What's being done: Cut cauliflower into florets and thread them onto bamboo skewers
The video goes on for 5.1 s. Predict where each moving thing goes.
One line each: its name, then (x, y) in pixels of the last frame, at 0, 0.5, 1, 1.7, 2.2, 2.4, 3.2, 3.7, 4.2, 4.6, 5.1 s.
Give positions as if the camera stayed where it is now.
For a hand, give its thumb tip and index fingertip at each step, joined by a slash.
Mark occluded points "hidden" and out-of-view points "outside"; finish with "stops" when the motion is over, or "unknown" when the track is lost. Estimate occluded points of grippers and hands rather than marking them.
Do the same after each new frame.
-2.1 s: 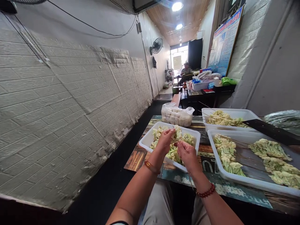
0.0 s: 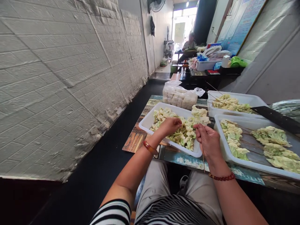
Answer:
bamboo skewer loaded with cauliflower: (199, 117) (200, 119) (199, 119) (183, 127) stops
pale cauliflower floret: hidden (185, 131) (180, 122) (171, 113) (170, 114) (170, 114) (170, 114) (169, 114) (169, 114) (169, 114) (172, 116)
left hand: (181, 126)/(182, 127) (184, 138)/(187, 138) (181, 122)/(179, 119) (172, 112)/(169, 111) (171, 113)/(169, 112) (171, 113)/(169, 113) (171, 113)/(169, 112) (170, 113)/(169, 113) (170, 114)/(168, 113) (171, 114)/(169, 113) (173, 116)/(171, 115)
right hand: (198, 126)/(194, 128) (199, 126)/(193, 129) (198, 126)/(193, 129) (185, 133)/(181, 139) (184, 134)/(180, 138) (183, 134)/(180, 139) (182, 134)/(181, 138) (182, 135)/(180, 139) (181, 135)/(182, 141) (182, 134)/(182, 140) (183, 134)/(181, 139)

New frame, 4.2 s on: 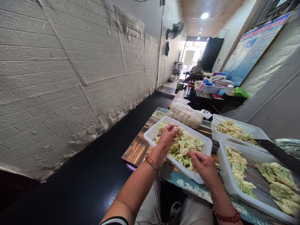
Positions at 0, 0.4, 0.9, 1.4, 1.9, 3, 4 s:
pale cauliflower floret: (179, 129) (179, 129) (181, 132) (182, 131) (182, 132) (182, 135) (180, 133)
left hand: (181, 129)/(178, 128) (181, 130)/(179, 128) (183, 132)/(180, 131) (184, 132)/(181, 128) (183, 131)/(181, 131) (185, 134)/(182, 134) (181, 132)/(179, 132)

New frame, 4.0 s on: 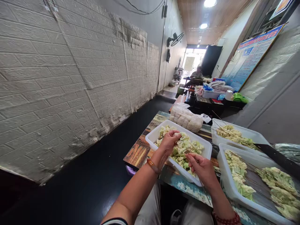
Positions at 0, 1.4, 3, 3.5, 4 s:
bamboo skewer loaded with cauliflower: (189, 147) (190, 147) outside outside outside
left hand: (182, 135)/(180, 134) (184, 134)/(181, 135) (189, 142)/(185, 136) (189, 141)/(184, 137) (188, 141)/(183, 137)
right hand: (187, 155)/(185, 158) (190, 154)/(187, 159) outside unknown

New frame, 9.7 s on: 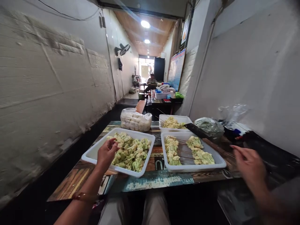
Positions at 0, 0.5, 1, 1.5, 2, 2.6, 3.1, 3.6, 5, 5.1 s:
thin bamboo skewer: (232, 147) (166, 144) (143, 151) (131, 165) (146, 140) (145, 137) (133, 157) (134, 166) stops
small cauliflower floret: hidden hidden hidden hidden (131, 147) (126, 144) (120, 145) (121, 144) (123, 146) (124, 146)
left hand: (120, 142)/(118, 139) (119, 145)/(120, 142) (116, 146)/(120, 149) (119, 146)/(122, 151) (132, 149)/(133, 150) (128, 142)/(126, 144) (121, 145)/(121, 141) (119, 144)/(123, 140) (122, 146)/(125, 145) (123, 146)/(125, 145)
right hand: (232, 151)/(227, 147) (172, 149)/(170, 144) (150, 154)/(148, 151) (124, 162)/(124, 164) (142, 137)/(142, 138) (141, 135)/(140, 137) (128, 151)/(129, 150) (130, 159)/(128, 154) stops

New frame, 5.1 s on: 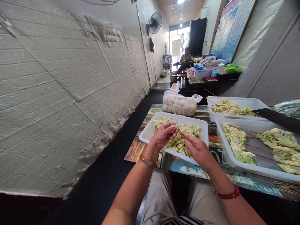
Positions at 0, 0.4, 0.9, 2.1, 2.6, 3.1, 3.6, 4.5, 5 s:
thin bamboo skewer: (191, 151) (190, 150) (192, 150) (189, 150) (189, 151) (189, 152) (188, 150) (193, 158) (198, 154)
small cauliflower floret: (176, 126) (176, 126) (176, 127) (171, 130) (171, 130) (172, 130) (172, 130) (177, 132) (189, 129)
left hand: (176, 127)/(177, 126) (176, 127)/(176, 127) (176, 128)/(176, 128) (173, 129)/(175, 130) (174, 131)/(174, 131) (175, 130)/(174, 132) (174, 130)/(174, 131) (179, 133)/(176, 134) (169, 121)/(173, 123)
right hand: (184, 140)/(178, 133) (183, 141)/(179, 133) (183, 141)/(179, 133) (180, 142)/(179, 134) (181, 143)/(179, 136) (180, 143)/(178, 134) (180, 142)/(177, 134) (182, 141)/(178, 139) (189, 136)/(185, 134)

